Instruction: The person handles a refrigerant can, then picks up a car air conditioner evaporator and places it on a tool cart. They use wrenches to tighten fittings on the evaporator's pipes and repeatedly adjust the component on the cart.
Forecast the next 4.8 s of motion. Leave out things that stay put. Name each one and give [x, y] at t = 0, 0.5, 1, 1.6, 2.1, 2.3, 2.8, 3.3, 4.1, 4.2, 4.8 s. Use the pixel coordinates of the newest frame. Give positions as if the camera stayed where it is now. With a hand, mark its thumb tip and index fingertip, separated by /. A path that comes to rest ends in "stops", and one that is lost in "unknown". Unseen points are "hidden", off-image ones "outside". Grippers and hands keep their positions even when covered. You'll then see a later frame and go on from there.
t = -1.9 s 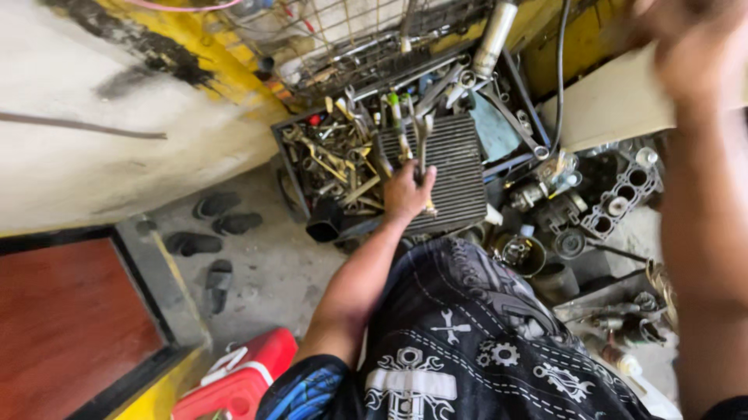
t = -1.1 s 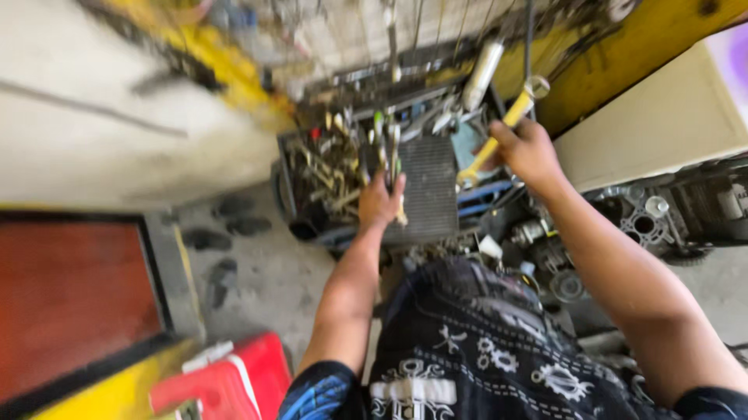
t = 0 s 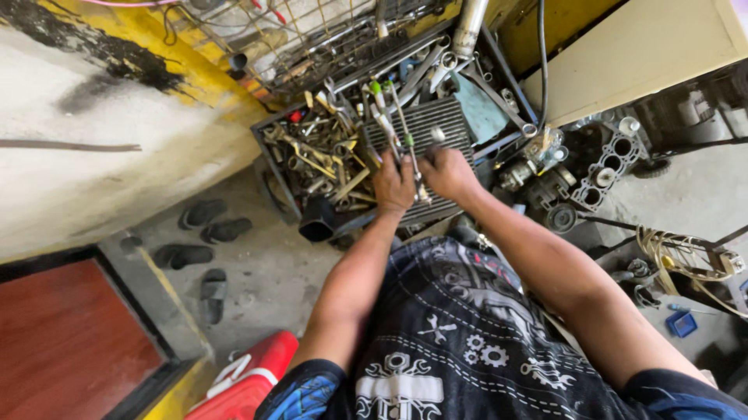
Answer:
finned AC evaporator with pipes: [423, 157] [434, 156] [430, 156] [436, 157] [430, 142] [428, 139] [421, 145] [417, 147] [422, 146] [424, 147] [424, 138]
large silver open-end wrench: [389, 138] [392, 135] [387, 129] [381, 130] [385, 126] [384, 123] [372, 130] [358, 127] [387, 116] [393, 118] [422, 117]
long shiny combination wrench: [438, 145] [525, 87] outside hidden hidden hidden hidden hidden hidden hidden hidden
left hand: [411, 154]/[399, 140] [412, 145]/[397, 133] [403, 133]/[387, 127] [402, 136]/[389, 134] [407, 135]/[389, 118] [406, 134]/[390, 119] [394, 135]/[380, 129] [387, 140]/[374, 134] [399, 135]/[385, 133] [404, 136]/[390, 132] [429, 137]/[412, 134]
right hand: [418, 160]/[426, 164] [516, 75]/[507, 99] outside unknown

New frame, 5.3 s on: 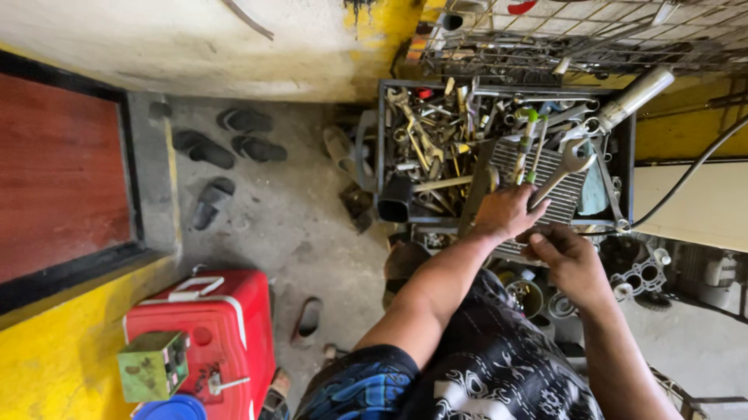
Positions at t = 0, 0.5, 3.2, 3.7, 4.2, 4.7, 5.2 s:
finned AC evaporator with pipes: [528, 192] [530, 192] [523, 209] [484, 271] [401, 342] [343, 323] [294, 296]
large silver open-end wrench: [552, 183] [559, 184] [500, 162] [426, 269] [342, 411] [276, 381] [223, 349]
left hand: [548, 203]/[532, 194] [554, 204]/[537, 198] [518, 194]/[508, 161] [467, 281]/[453, 251] [385, 375]/[357, 362] [322, 354]/[296, 340] [277, 321]/[246, 313]
right hand: [536, 238]/[530, 238] [529, 234]/[522, 233] [561, 271]/[552, 273] [573, 302]/[563, 298] [527, 288]/[526, 281] [493, 313]/[494, 306] [511, 321]/[513, 319]

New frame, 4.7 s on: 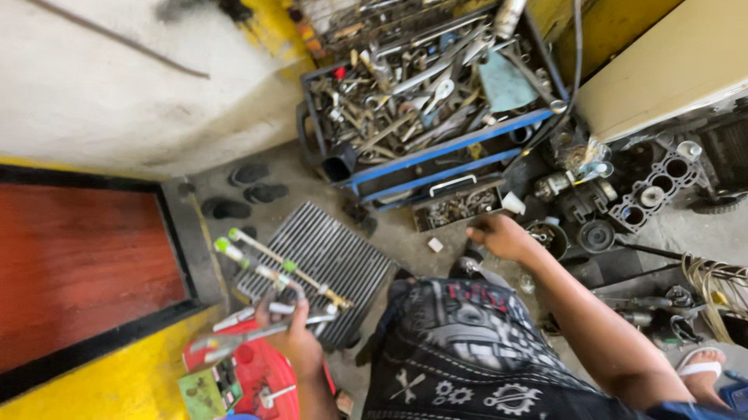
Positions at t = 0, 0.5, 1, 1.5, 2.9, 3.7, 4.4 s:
finned AC evaporator with pipes: [316, 272] [265, 258] [274, 281] [293, 270] [279, 257] [396, 166] [419, 155]
large silver open-end wrench: [263, 331] [210, 311] [220, 374] [235, 330] [242, 322] [331, 198] [349, 145]
light blue sheet: [506, 83] [506, 83] [506, 83] outside [302, 64] hidden hidden
left hand: [303, 303]/[275, 294] [255, 281]/[225, 278] [262, 321]/[227, 324] [277, 296]/[251, 298] [265, 292]/[234, 291] [374, 191]/[351, 174] [384, 147]/[377, 131]
right hand: [469, 231]/[474, 228] [489, 232]/[497, 233] [480, 140]/[482, 119] outside [461, 169]/[463, 159] [504, 194]/[509, 191] [533, 263]/[529, 266]

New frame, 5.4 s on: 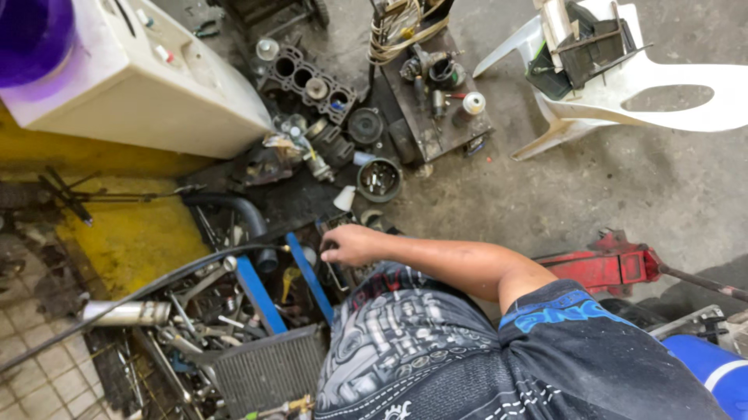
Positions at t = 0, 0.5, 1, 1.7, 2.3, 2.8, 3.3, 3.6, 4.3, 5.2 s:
finned AC evaporator with pipes: hidden hidden hidden [265, 364] [267, 353] [282, 346] stops
small silver combination wrench: hidden hidden hidden hidden hidden hidden hidden [168, 245] [168, 305] [168, 305]
right hand: [324, 260]/[324, 252] [312, 241]/[311, 234] [312, 264]/[312, 254] [303, 306]/[302, 292] [294, 271]/[295, 260] [287, 243]/[294, 235] [187, 297]/[170, 298] [202, 277]/[202, 269] [358, 189]/[341, 178] [370, 243]/[373, 232]

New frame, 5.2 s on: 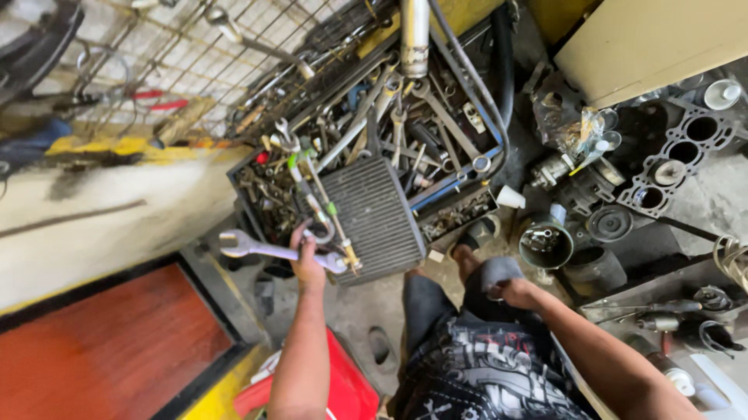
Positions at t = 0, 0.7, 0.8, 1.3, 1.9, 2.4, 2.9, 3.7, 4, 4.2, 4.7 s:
finned AC evaporator with pipes: [362, 219] [368, 219] [368, 218] [370, 219] [368, 221] [367, 220] [375, 207] [347, 227] [344, 230] [342, 232] [343, 240]
large silver open-end wrench: [283, 252] [285, 251] [287, 251] [289, 252] [288, 256] [292, 253] [301, 231] [297, 198] [302, 195] [281, 192] [272, 201]
large dull steel combination wrench: [451, 125] [464, 97] [458, 101] [441, 104] [445, 108] stops
dark steel wrench: hidden hidden hidden hidden hidden hidden [439, 60] [368, 201] [351, 181] hidden hidden
left hand: [310, 239]/[310, 223] [315, 236]/[313, 219] [316, 237]/[314, 219] [320, 239]/[318, 221] [318, 243]/[316, 226] [322, 238]/[318, 223] [330, 219]/[326, 204] [317, 206]/[313, 202] [306, 194]/[304, 187] [293, 195]/[294, 189] [255, 182]/[257, 167]
right hand: [482, 294]/[490, 290] [500, 124]/[524, 100] [475, 135]/[482, 121] [434, 142]/[426, 127] [426, 126]/[426, 125] [425, 126]/[425, 121] [436, 97]/[440, 95] [366, 230]/[377, 225] [352, 212]/[359, 201] [365, 201]/[375, 197] [342, 223]/[349, 216]

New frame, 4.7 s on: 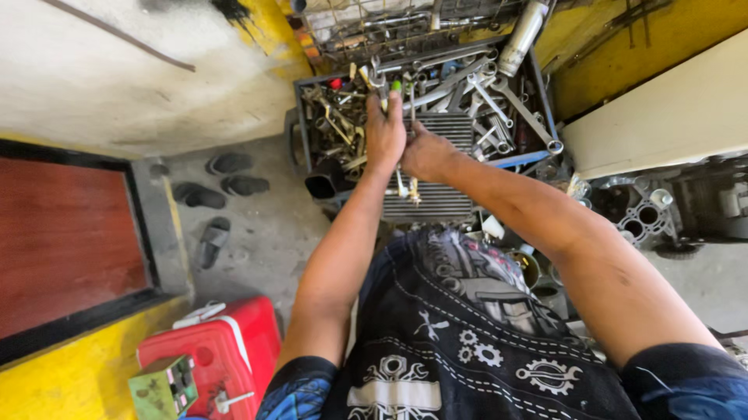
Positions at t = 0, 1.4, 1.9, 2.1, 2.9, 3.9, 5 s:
finned AC evaporator with pipes: [430, 169] [429, 160] [429, 159] [430, 156] [426, 150] [421, 166] [425, 160]
large silver open-end wrench: [383, 111] [389, 109] [384, 108] [388, 105] [393, 107] [356, 164] [383, 126]
left hand: [395, 81]/[378, 79] [401, 98]/[387, 96] [405, 98]/[395, 98] [411, 94]/[392, 89] [412, 81]/[385, 79] [337, 125]/[337, 126] [395, 113]/[384, 113]
right hand: [409, 167]/[415, 164] [440, 199]/[442, 196] [440, 199]/[442, 197] [423, 195]/[426, 191] [426, 196]/[431, 196] [390, 146]/[385, 142] [387, 146]/[391, 135]

